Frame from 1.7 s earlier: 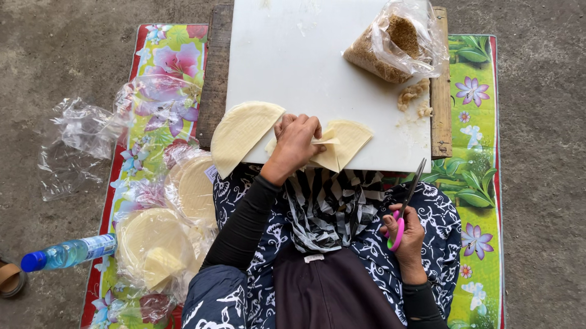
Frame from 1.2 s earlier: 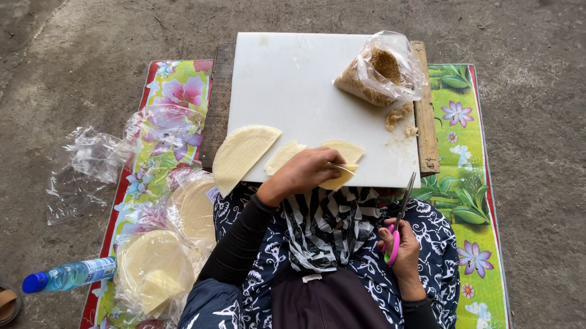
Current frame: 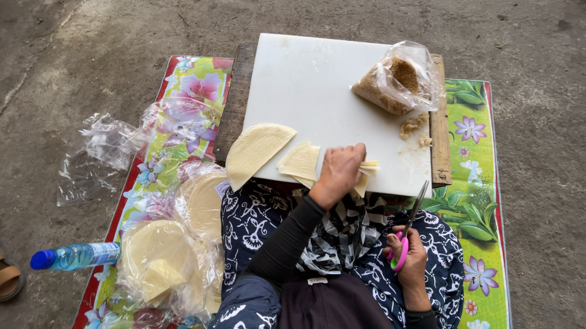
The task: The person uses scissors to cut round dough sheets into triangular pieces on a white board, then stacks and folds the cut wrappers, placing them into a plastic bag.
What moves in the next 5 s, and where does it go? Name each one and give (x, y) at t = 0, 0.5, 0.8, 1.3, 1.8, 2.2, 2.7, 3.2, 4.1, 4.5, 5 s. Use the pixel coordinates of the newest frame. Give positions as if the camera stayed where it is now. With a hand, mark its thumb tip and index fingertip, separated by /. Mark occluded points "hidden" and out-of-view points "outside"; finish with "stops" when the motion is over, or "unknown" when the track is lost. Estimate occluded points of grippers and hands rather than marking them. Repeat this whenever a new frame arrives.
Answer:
large piece of stacked dough sheets: (255, 151) (255, 151) (255, 151) (255, 151) (255, 151) (255, 151) (255, 151) (255, 151) (256, 142) (343, 137) (342, 148)
triangular dough wedge: (364, 172) (305, 160) (302, 159) (305, 162) (317, 164) (266, 98) (256, 101) (247, 102) stops
triangular dough wedge: (362, 183) (306, 171) (307, 169) (309, 172) (316, 177) (270, 108) (261, 105) hidden hidden hidden hidden
triangular dough wedge: (299, 162) (299, 162) (299, 162) (299, 162) (307, 188) (267, 117) (259, 111) hidden hidden hidden hidden
left hand: (361, 164)/(358, 159) (309, 160)/(305, 151) (304, 158)/(291, 138) (313, 168)/(294, 150) (318, 163)/(309, 150) (273, 97)/(261, 78) (250, 96)/(235, 86) (220, 170)/(225, 170) (244, 153)/(236, 154) (347, 129)/(341, 131) (321, 139)/(314, 142)

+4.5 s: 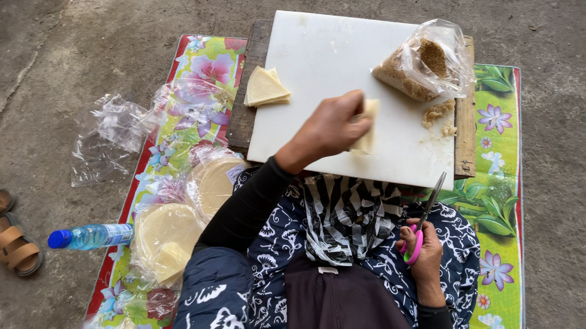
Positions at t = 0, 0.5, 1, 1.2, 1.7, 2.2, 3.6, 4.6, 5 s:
pink-handled scissors: (418, 227) (417, 226) (396, 237) (382, 237) (373, 214) (362, 205) (355, 205) (351, 198) (351, 197)
large piece of stacked dough sheets: (364, 126) (360, 137) (346, 139) (341, 140) (341, 140) (341, 140) (343, 137) (337, 140) (337, 140)
left hand: (368, 117)/(361, 119) (338, 127)/(330, 131) (312, 145)/(298, 131) (317, 161)/(305, 145) (336, 183)/(329, 165) (338, 183)/(332, 163) (333, 153)/(332, 146) (331, 183)/(333, 178) (319, 158)/(322, 151)
right hand: (404, 228)/(408, 222) (403, 228)/(406, 221) (382, 244)/(387, 228) (374, 244)/(372, 234) (368, 216)/(364, 219) (356, 207)/(354, 213) (348, 208)/(347, 213) (337, 200)/(343, 200) (338, 200)/(343, 201)

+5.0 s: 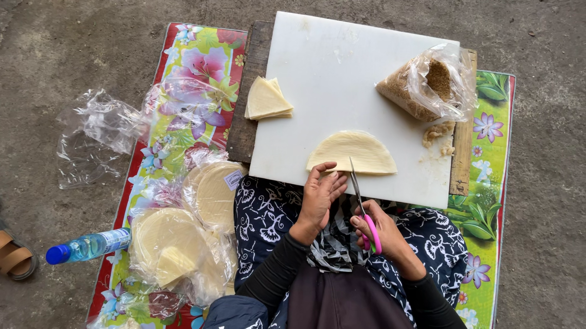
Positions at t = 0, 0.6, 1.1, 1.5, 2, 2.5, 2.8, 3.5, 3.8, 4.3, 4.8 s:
pink-handled scissors: (363, 214) (368, 213) (366, 209) (366, 207) (365, 207) (364, 206) (363, 204) (363, 203) (361, 204) (359, 196) (358, 196)
left hand: (333, 174)/(335, 165) (341, 170)/(325, 152) (341, 170)/(331, 157) (340, 172)/(328, 160) (335, 172)/(337, 162) (339, 170)/(342, 161) (339, 169)/(342, 161) stops
right hand: (351, 218)/(355, 215) (356, 219)/(360, 215) (355, 216)/(359, 213) (355, 213)/(359, 213) (356, 211)/(358, 214) (356, 209)/(357, 212) (356, 206)/(354, 213) (353, 206)/(355, 217) (351, 208)/(353, 217) (350, 197)/(352, 211) (350, 199)/(351, 211)

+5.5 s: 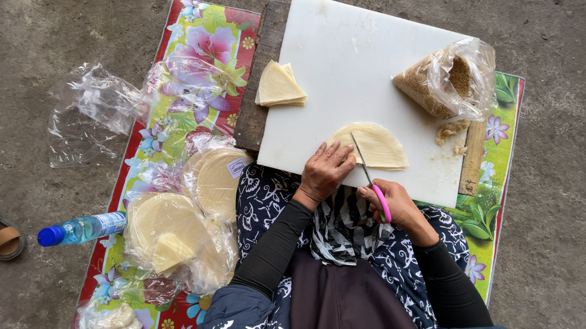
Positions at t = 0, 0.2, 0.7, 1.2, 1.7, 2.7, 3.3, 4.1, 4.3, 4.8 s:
pink-handled scissors: (371, 183) (371, 183) (368, 173) (369, 172) (367, 168) (416, 217) (415, 223) (399, 237) (394, 238) (381, 241)
large piece of stacked dough sheets: (365, 147) (366, 147) (366, 145) (368, 146) (369, 145) (381, 146) (381, 146) (386, 151) (387, 153) (373, 164)
left hand: (350, 162)/(350, 157) (350, 162)/(350, 157) (349, 163)/(351, 157) (349, 162)/(349, 157) (349, 163)/(350, 157) (300, 175)/(305, 170) (294, 123)/(294, 123) (372, 140)/(360, 129) (368, 141)/(358, 135) (345, 163)/(340, 137)
right hand: (360, 188)/(366, 200) (361, 187)/(364, 199) (359, 177)/(364, 191) (359, 174)/(362, 188) (355, 171)/(361, 185) (408, 224)/(402, 223) (406, 230)/(399, 227) (391, 242)/(384, 240) (387, 242)/(380, 241) (374, 248)/(368, 247)

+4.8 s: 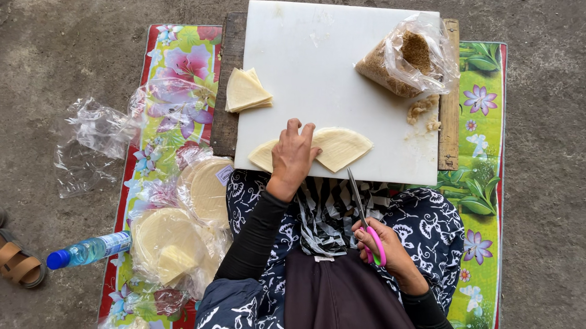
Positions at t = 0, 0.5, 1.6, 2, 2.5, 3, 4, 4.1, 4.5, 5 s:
pink-handled scissors: (364, 224) (361, 219) (356, 218) (355, 215) (350, 227) (346, 218) (343, 209) stops
left hand: (318, 152)/(308, 128) (320, 174)/(328, 163) (321, 175)/(329, 160) (327, 166)/(328, 158) (323, 166)/(328, 163) (327, 175)/(331, 171) (328, 175)/(332, 171) (328, 175)/(331, 171) (327, 172)/(327, 166) (326, 171)/(327, 162)
right hand: (357, 232)/(354, 231) (368, 220)/(351, 228) (367, 216)/(346, 224) (366, 214)/(344, 222) (347, 234)/(342, 231) (336, 222)/(338, 219) (331, 212)/(333, 219) stops

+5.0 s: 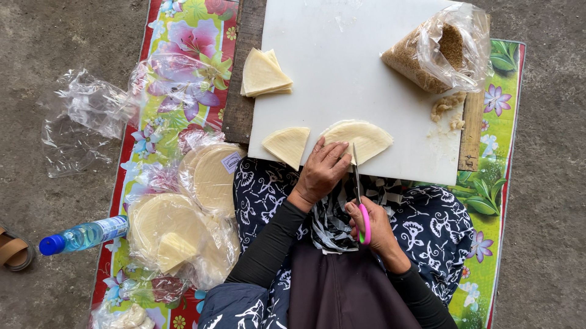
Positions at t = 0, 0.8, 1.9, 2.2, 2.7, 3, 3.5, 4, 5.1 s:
pink-handled scissors: (360, 201) (359, 186) (359, 172) (360, 171) (361, 161) (367, 165) (425, 125) (421, 123) (427, 117)
large piece of stacked dough sheets: (356, 142) (357, 141) (358, 138) (359, 137) (364, 137) (371, 136) (371, 136) (371, 136) (367, 128)
triangular dough wedge: hidden hidden hidden hidden hidden (340, 133) (340, 133) (344, 132) (317, 170)
left hand: (347, 163)/(349, 153) (347, 164)/(350, 156) (348, 160)/(349, 156) (348, 160)/(349, 155) (350, 158)/(350, 151) (351, 156)/(351, 144) (335, 128)/(323, 110) (344, 132)/(331, 122) (316, 165)/(303, 147)
right hand: (347, 204)/(347, 211) (350, 189)/(346, 196) (349, 175)/(350, 187) (351, 174)/(351, 186) (355, 162)/(354, 177) (363, 171)/(357, 172) (409, 152)/(436, 125) (410, 141)/(434, 123) (368, 122)/(379, 109)

